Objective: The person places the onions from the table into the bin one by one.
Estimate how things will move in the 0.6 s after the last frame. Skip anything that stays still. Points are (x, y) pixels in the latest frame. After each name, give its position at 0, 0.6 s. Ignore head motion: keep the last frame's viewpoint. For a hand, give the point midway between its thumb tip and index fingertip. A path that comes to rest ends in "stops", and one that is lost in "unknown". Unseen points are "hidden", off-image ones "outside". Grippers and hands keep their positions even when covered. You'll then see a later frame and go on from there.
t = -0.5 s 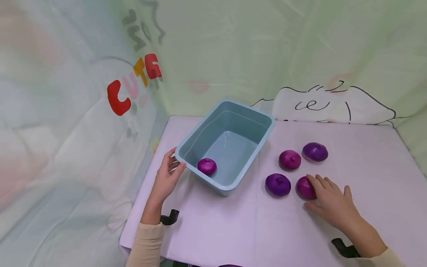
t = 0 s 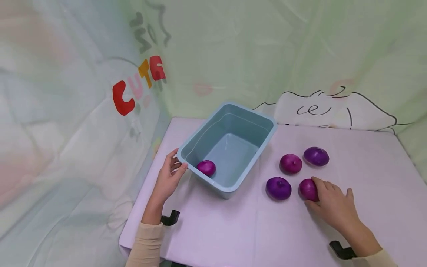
magenta onion: (309, 190) (319, 167)
right hand: (319, 190) (326, 169)

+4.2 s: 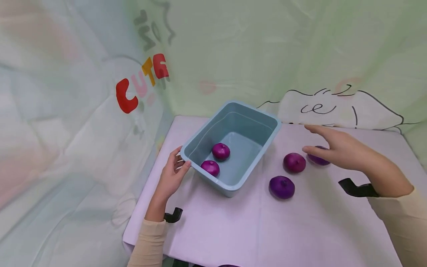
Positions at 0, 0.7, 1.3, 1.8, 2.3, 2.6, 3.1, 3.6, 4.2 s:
purple onion with pale underside: (319, 156) (319, 156) (319, 155) (324, 139) (287, 104) (249, 100) (226, 121) (224, 130) (234, 136)
right hand: (312, 139) (327, 148) (328, 155) (333, 137) (298, 104) (262, 99) (235, 124) (235, 135) (234, 128)

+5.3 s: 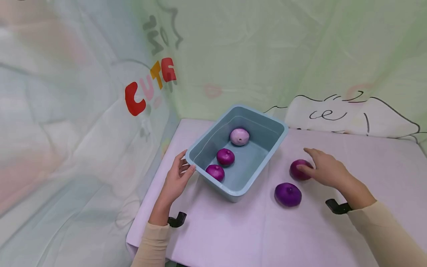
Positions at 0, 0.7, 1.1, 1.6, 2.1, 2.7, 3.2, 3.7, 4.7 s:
magenta onion: (301, 170) (301, 168) (310, 161) (305, 123) (257, 99) (230, 134) (228, 134) (231, 148) (231, 148)
right hand: (311, 157) (311, 170) (319, 162) (310, 126) (262, 104) (240, 138) (240, 139) (240, 122) (302, 185)

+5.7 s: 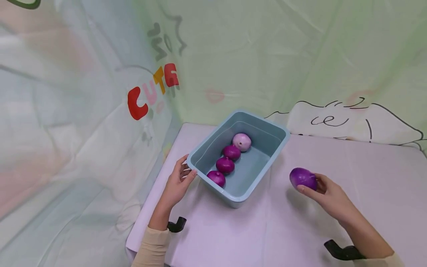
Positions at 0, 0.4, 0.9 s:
purple onion with pale underside: (304, 180) (299, 146) (244, 121)
right hand: (315, 180) (307, 147) (259, 122)

